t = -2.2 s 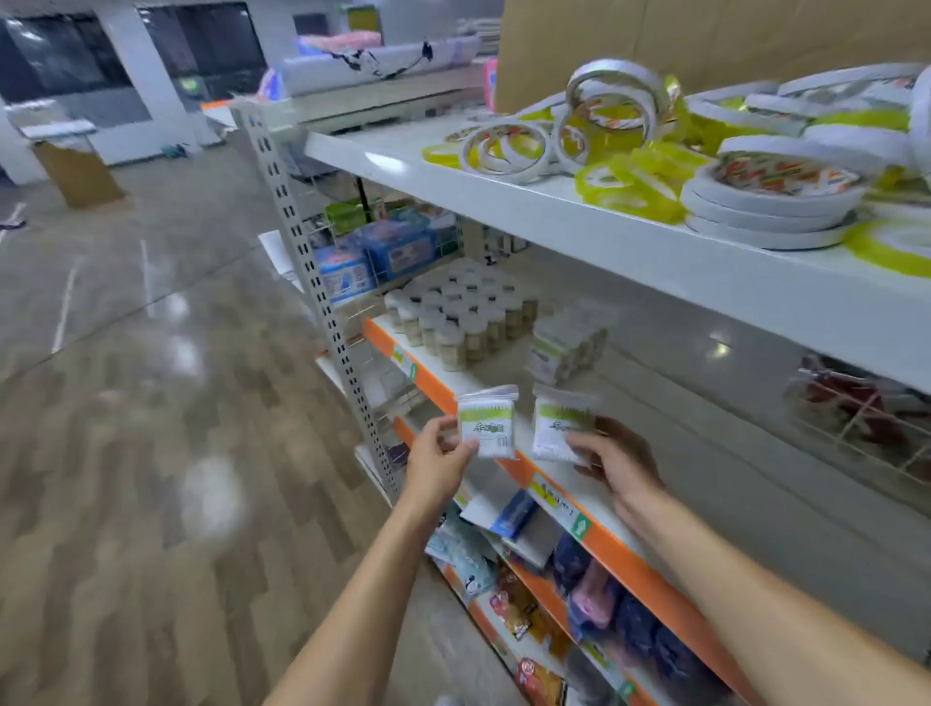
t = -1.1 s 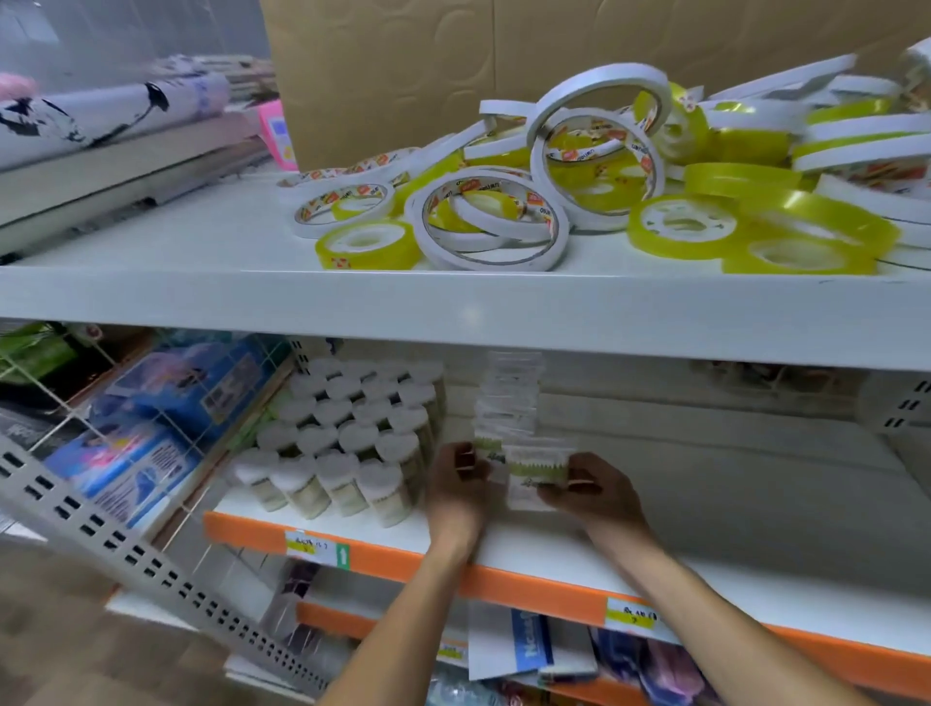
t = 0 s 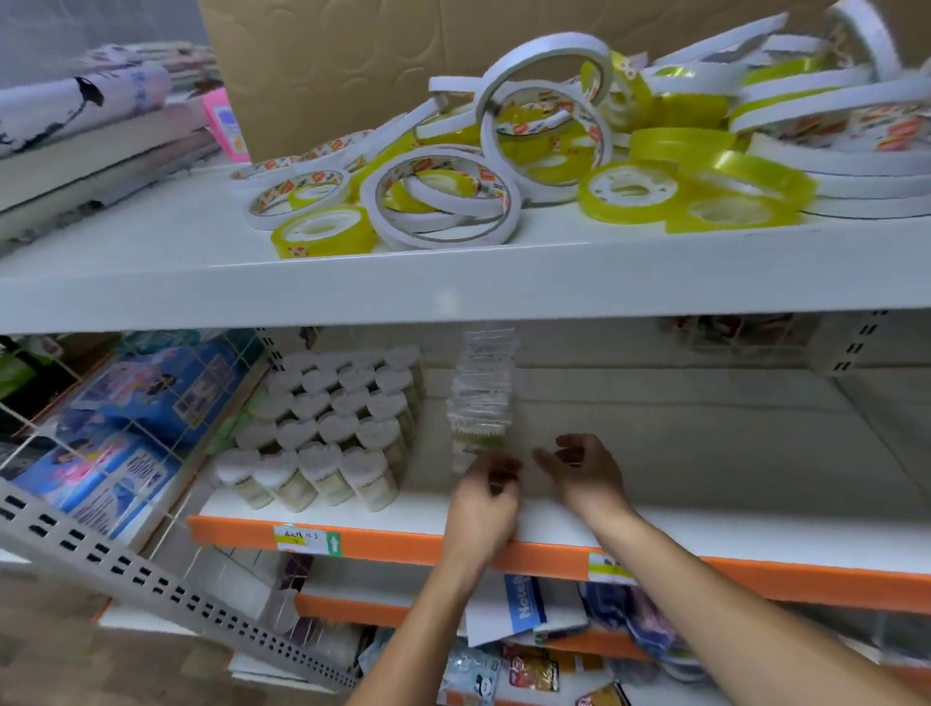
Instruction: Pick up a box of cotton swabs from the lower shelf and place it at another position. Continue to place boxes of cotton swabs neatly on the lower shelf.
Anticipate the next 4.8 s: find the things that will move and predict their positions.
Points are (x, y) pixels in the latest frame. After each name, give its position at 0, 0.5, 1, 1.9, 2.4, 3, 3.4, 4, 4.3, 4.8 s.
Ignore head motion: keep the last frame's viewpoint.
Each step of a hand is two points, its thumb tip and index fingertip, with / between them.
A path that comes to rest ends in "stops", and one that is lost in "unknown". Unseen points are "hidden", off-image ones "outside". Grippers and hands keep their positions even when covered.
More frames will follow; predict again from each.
left hand: (511, 481)/(525, 468) (720, 492)/(740, 484) outside outside outside outside outside outside outside outside
right hand: (533, 449)/(555, 443) (774, 483)/(781, 488) outside outside outside outside outside outside outside outside

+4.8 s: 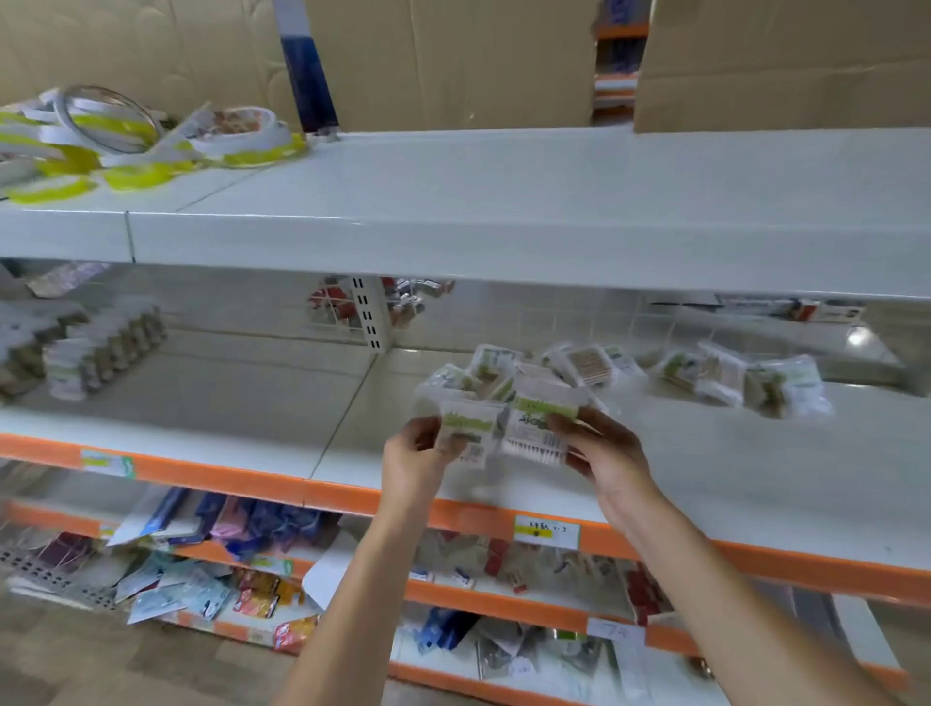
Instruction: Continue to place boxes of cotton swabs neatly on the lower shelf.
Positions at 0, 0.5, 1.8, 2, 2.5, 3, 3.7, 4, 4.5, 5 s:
green-and-white cotton swab pack: (468, 428) (230, 442) (36, 397) (81, 372) (133, 335) (168, 322) (159, 314) (145, 314) hidden hidden
green-and-white cotton swab pack: (543, 418) (336, 439) (134, 390) (160, 376) (169, 360) (196, 364) (176, 351) (176, 348) (187, 322) (185, 324)
left hand: (462, 444)/(452, 426) (251, 448)/(246, 441) (66, 410)/(64, 405) (105, 386)/(104, 381) (157, 346)/(160, 343) (188, 334)/(189, 327) (187, 326)/(180, 318) (178, 322)/(177, 318) (147, 335)/(160, 327) (153, 360)/(168, 343)
right hand: (545, 425)/(554, 421) (339, 434)/(346, 427) (137, 384)/(130, 377) (165, 372)/(157, 367) (165, 355)/(179, 352) (198, 363)/(206, 357) (177, 352)/(190, 348) (179, 348)/(187, 346) (191, 329)/(211, 320) (184, 324)/(215, 324)

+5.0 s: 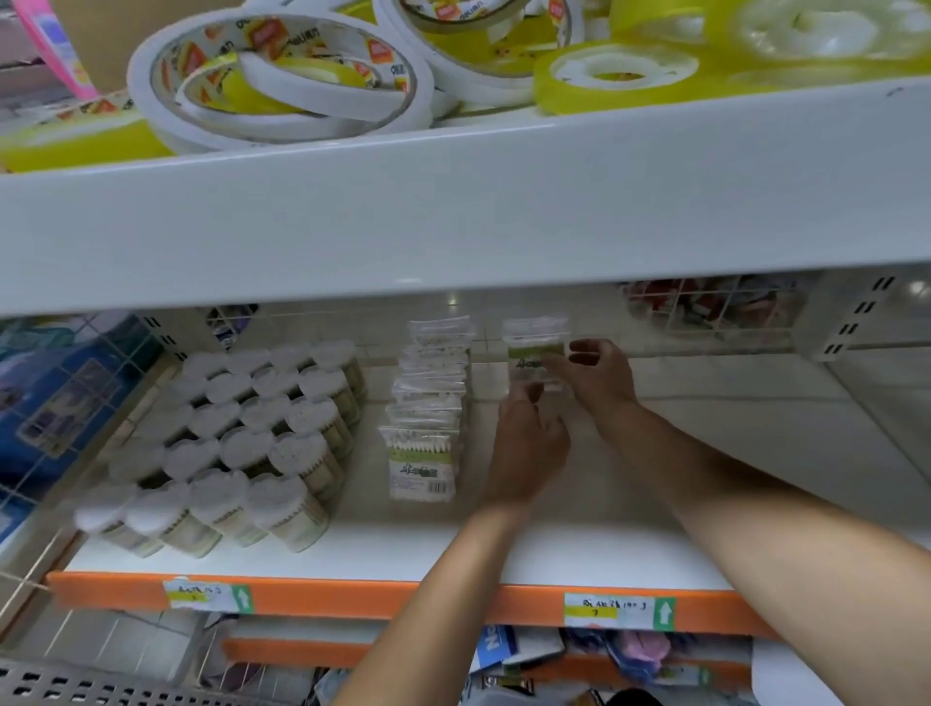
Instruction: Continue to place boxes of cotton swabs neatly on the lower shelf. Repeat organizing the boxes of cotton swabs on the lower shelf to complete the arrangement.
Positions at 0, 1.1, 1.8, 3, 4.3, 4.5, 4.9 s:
green-and-white cotton swab pack: hidden outside outside outside (733, 419) (639, 411) (554, 392)
green-and-white cotton swab pack: hidden outside outside outside (845, 430) (746, 434) (649, 436)
left hand: (550, 417)/(543, 386) outside outside outside (733, 434)/(704, 425) (637, 426)/(611, 421) (549, 405)/(536, 401)
right hand: (542, 354)/(568, 347) outside outside outside (881, 438)/(864, 409) (773, 439)/(764, 413) (666, 436)/(664, 410)

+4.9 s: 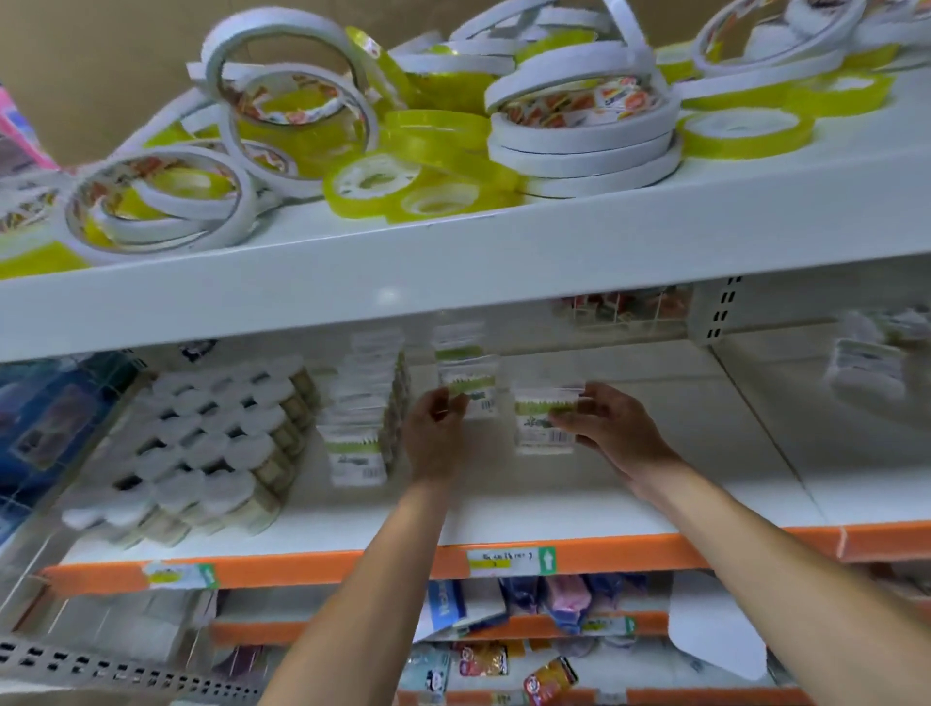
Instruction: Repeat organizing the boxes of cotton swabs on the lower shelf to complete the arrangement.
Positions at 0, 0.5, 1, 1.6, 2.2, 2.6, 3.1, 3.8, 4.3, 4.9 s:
green-and-white cotton swab pack: (470, 387) (459, 367) hidden hidden hidden hidden hidden hidden hidden hidden
green-and-white cotton swab pack: (545, 419) (506, 402) (461, 388) stops
left hand: (464, 399)/(456, 396) (453, 380)/(444, 373) (441, 440)/(436, 405) (452, 451)/(456, 413) (591, 431)/(617, 411) (803, 437)/(832, 422) outside outside outside outside
right hand: (552, 419)/(555, 397) (512, 403)/(518, 380) (460, 393)/(483, 371) (473, 388)/(503, 376) (652, 421)/(645, 406) (869, 447)/(862, 429) outside outside outside outside

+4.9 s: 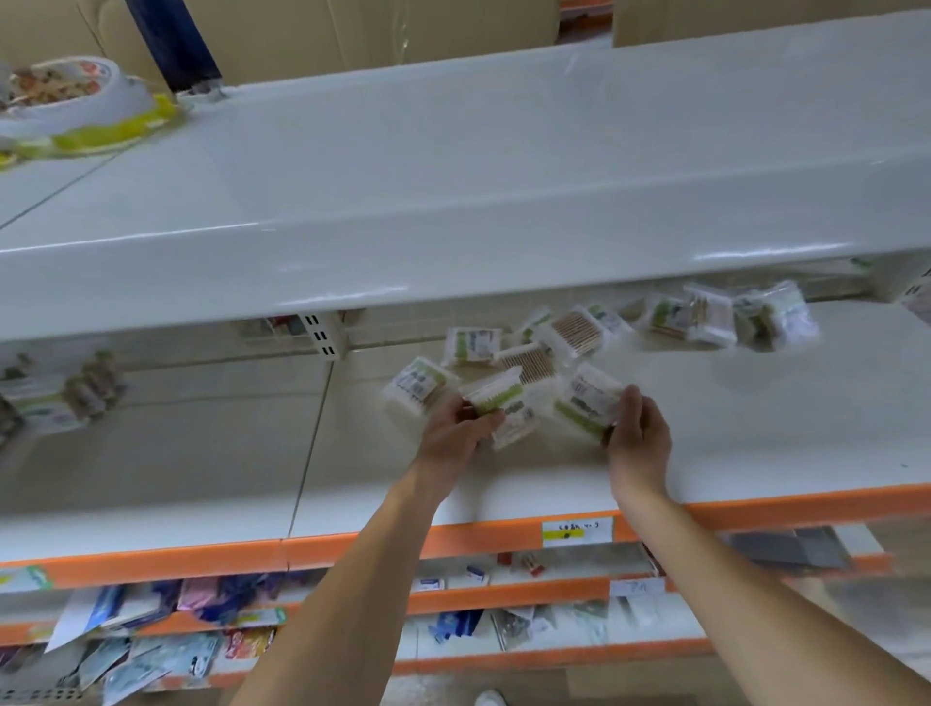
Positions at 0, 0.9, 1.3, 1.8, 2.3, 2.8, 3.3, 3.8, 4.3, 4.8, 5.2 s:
green-and-white cotton swab pack: (499, 406) (488, 405) (391, 418) (250, 488) outside outside outside (17, 429) (26, 420) hidden hidden
green-and-white cotton swab pack: (591, 400) (575, 416) (493, 407) (353, 452) (143, 527) (19, 556) (23, 482) (78, 445) (55, 448) (11, 444) (20, 438)
left hand: (502, 420)/(500, 396) (489, 419)/(473, 411) (385, 434)/(367, 419) (238, 497)/(212, 488) outside outside outside outside/(3, 429) (3, 435)/(14, 418) outside outside
right hand: (634, 391)/(611, 418) (576, 414)/(579, 402) (483, 430)/(497, 400) (352, 474)/(349, 449) (142, 557)/(141, 519) (12, 586)/(12, 547) (22, 504)/(21, 483) (56, 467)/(97, 454) (59, 468)/(58, 440) (14, 460)/(27, 427) (22, 452)/(45, 428)

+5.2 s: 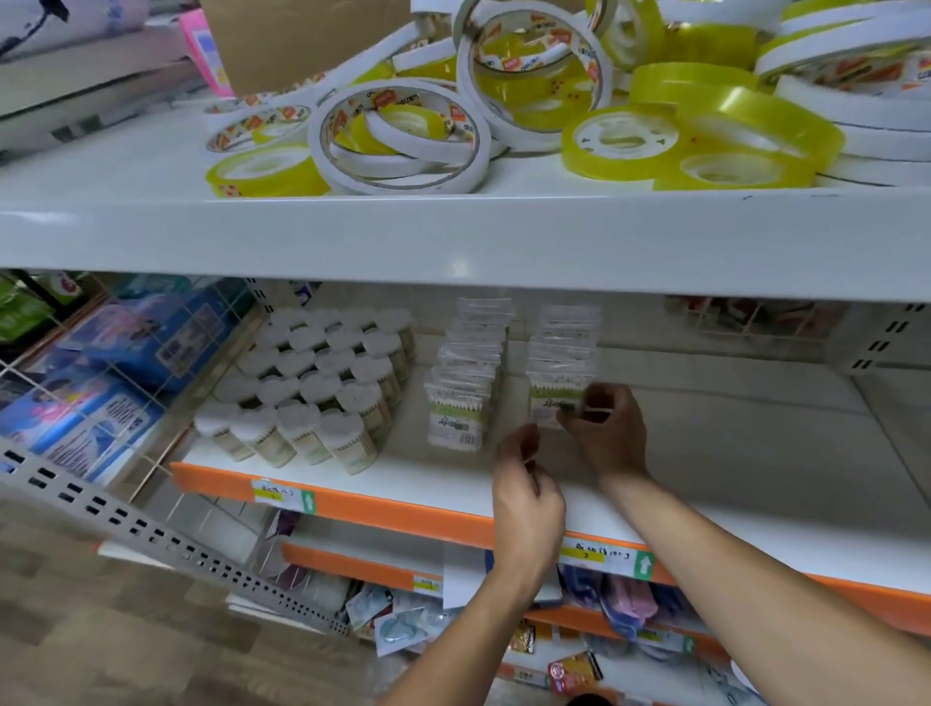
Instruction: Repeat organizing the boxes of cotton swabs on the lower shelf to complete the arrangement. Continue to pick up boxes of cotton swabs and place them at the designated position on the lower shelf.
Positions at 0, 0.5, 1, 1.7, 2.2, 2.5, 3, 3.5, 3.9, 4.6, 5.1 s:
green-and-white cotton swab pack: outside outside outside outside outside outside outside outside outside outside (884, 524)
left hand: (533, 476)/(537, 426) (605, 449)/(621, 410) (896, 493)/outside outside outside outside outside outside outside outside (903, 552)/(848, 526)
right hand: (559, 416)/(585, 395) (641, 434)/(660, 414) outside outside outside outside outside outside outside outside outside

